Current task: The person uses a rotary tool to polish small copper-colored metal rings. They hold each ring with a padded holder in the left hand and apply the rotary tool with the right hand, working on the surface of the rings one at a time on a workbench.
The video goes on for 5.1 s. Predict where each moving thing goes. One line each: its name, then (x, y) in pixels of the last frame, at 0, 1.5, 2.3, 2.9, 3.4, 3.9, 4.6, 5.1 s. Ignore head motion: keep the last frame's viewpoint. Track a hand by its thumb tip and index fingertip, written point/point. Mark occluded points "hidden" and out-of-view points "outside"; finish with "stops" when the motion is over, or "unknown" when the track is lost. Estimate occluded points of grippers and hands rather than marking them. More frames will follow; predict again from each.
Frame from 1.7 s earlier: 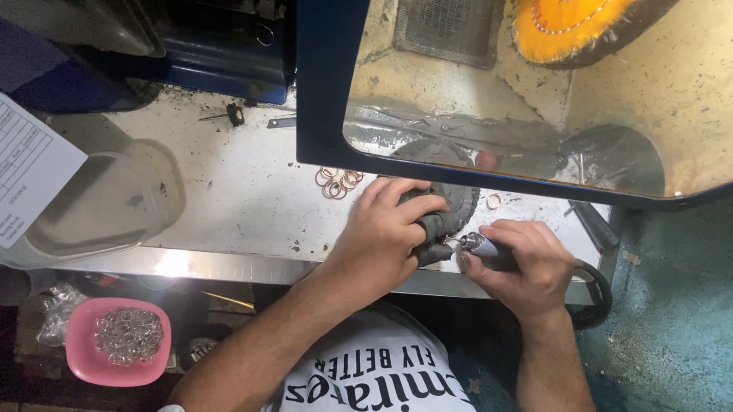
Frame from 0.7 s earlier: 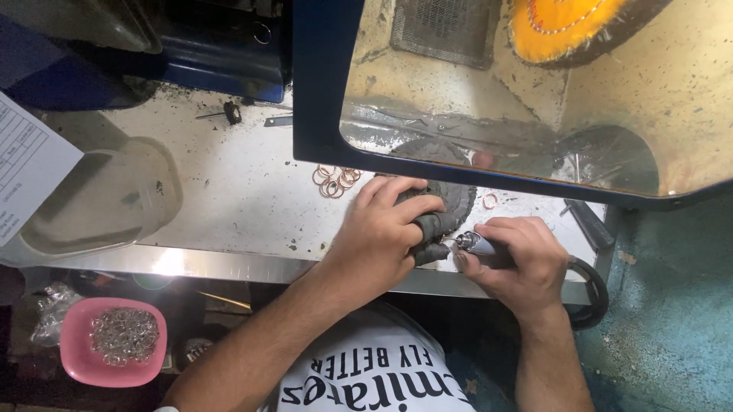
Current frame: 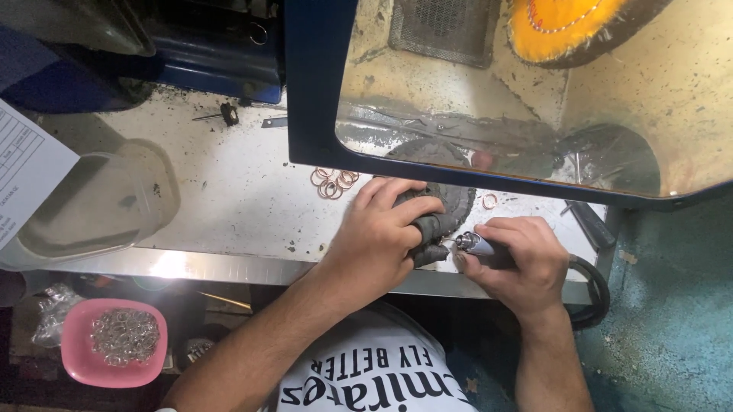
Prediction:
grey rotary tool handpiece: (486, 247) (547, 249) (541, 239) (541, 240) (525, 211) (495, 225) (492, 221) (516, 219)
small copper ring: (489, 201) (489, 201) (489, 201) (489, 201) (478, 215) (466, 230) (441, 236) (444, 234)
left hand: (402, 250)/(414, 247) (425, 248)/(416, 249) (429, 246)/(425, 228) (320, 207)/(308, 186) (360, 248)/(359, 242) (349, 245)/(355, 252) (423, 242)/(420, 236) (416, 241)/(418, 237)
right hand: (457, 251)/(480, 229) (519, 245)/(551, 235) (519, 227)/(548, 226) (521, 228)/(549, 224) (496, 212)/(524, 204) (465, 241)/(484, 202) (451, 237)/(492, 194) (457, 240)/(514, 195)

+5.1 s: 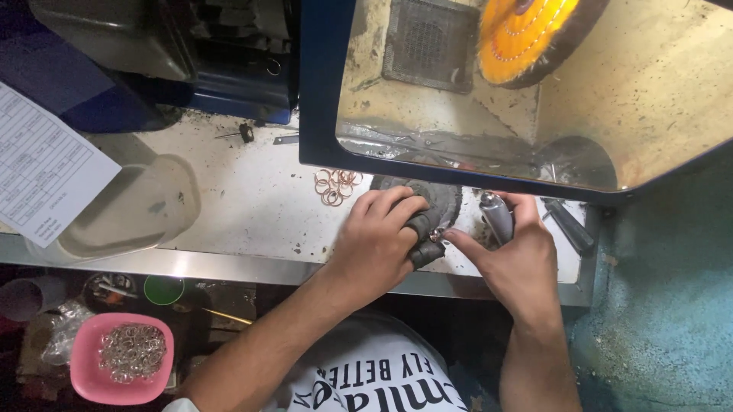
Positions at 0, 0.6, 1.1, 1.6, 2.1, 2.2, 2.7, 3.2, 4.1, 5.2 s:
grey rotary tool handpiece: (498, 217) (483, 207) (491, 212) (488, 214) (492, 219) (490, 220) (492, 220) (489, 217) (489, 217) (499, 254)
right hand: (448, 238)/(497, 198) (436, 231)/(488, 195) (443, 235)/(493, 198) (438, 239)/(487, 199) (441, 240)/(489, 202) (437, 245)/(485, 204) (442, 243)/(487, 203) (441, 235)/(488, 202) (438, 239)/(483, 198) (465, 254)/(495, 236)

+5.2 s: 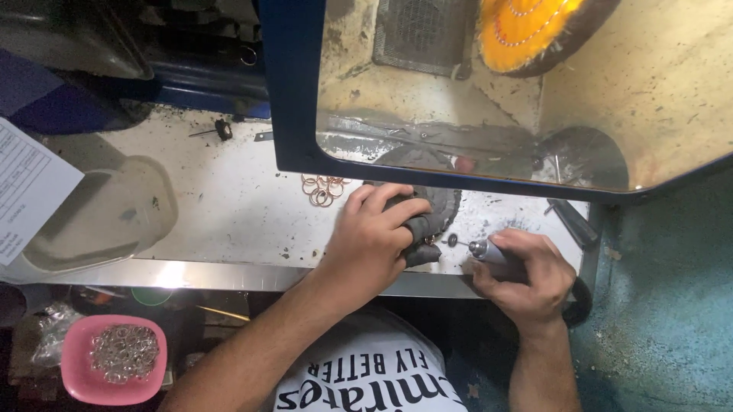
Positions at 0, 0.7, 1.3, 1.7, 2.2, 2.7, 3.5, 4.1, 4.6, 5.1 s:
grey rotary tool handpiece: (499, 257) (478, 245) (479, 243) (479, 242) (476, 243) (476, 242) (476, 243) (566, 192) (571, 155) (575, 168)
left hand: (405, 242)/(415, 242) (407, 240)/(415, 241) (409, 241)/(415, 242) (409, 241)/(416, 240) (408, 243)/(415, 242) (408, 242)/(416, 241) (407, 243)/(416, 243) (416, 247)/(417, 239) (336, 244)/(335, 231) (277, 228)/(290, 199)
right hand: (464, 257)/(495, 238) (448, 248)/(473, 226) (450, 249)/(471, 227) (450, 250)/(471, 229) (450, 249)/(469, 227) (449, 248)/(470, 227) (450, 249)/(471, 226) (538, 170)/(562, 163) (544, 164)/(577, 141) (543, 189)/(568, 175)

